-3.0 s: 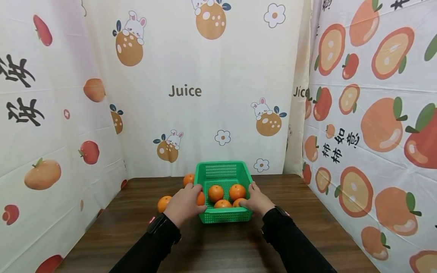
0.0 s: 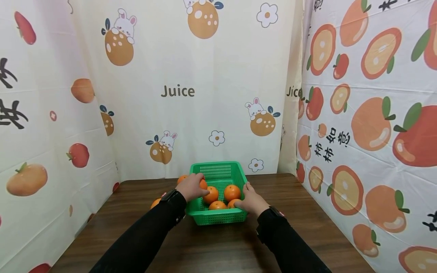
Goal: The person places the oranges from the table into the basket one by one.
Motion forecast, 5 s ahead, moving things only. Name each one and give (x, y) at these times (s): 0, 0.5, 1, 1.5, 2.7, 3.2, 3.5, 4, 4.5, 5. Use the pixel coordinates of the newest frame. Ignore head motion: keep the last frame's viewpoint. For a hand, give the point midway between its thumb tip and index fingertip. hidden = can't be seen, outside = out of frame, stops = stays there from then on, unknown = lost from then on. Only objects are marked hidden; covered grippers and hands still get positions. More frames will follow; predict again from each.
orange: (202, 184) (207, 180) (211, 178) (219, 179) (221, 184) (226, 187) (225, 190) (223, 191) (221, 191) hidden
left hand: (207, 188) (212, 185) (216, 182) (222, 185) (222, 185) (228, 191) (227, 194) (221, 196) (221, 195) (216, 200)

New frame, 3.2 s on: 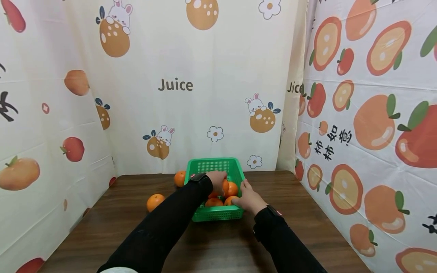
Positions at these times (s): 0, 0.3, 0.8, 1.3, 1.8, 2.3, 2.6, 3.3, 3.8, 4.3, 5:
orange: (223, 185) (222, 188) (220, 188) (217, 189) hidden hidden hidden (202, 186) stops
left hand: (225, 188) (224, 191) (218, 193) (218, 193) (213, 198) (216, 196) (215, 191) (212, 188) (203, 190) (191, 191) (175, 193)

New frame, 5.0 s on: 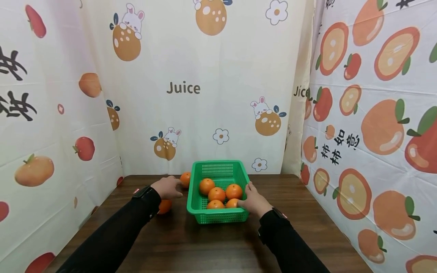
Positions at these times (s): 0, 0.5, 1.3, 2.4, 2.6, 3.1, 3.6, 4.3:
orange: (163, 206) (163, 206) (167, 203) hidden hidden hidden (172, 211) (176, 185)
left hand: (181, 193) (174, 198) (171, 202) (172, 209) (173, 212) (174, 213) (173, 217) (179, 188)

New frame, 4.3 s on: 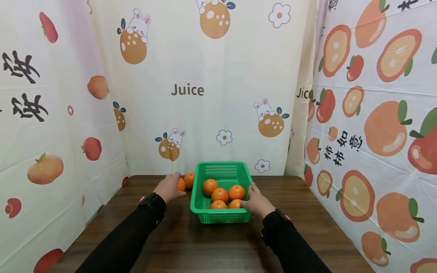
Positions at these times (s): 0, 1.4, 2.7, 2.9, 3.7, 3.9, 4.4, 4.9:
orange: (180, 185) (200, 170) (205, 173) (205, 173) (207, 172) (209, 171) (210, 180) (205, 190)
left hand: (183, 188) (205, 172) (209, 174) (209, 173) (210, 172) (211, 173) (211, 181) (209, 192)

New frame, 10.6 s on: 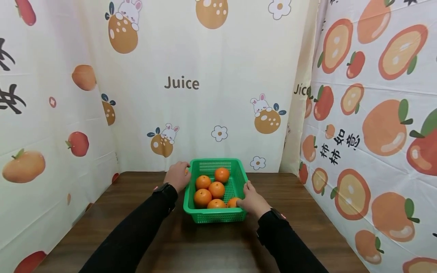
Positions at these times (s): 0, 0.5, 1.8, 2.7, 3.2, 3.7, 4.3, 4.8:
orange: hidden hidden (184, 175) (182, 177) (179, 184) (181, 192) (182, 197) (182, 199)
left hand: (189, 170) (187, 168) (185, 178) (181, 179) (179, 186) (180, 195) (181, 202) (182, 204)

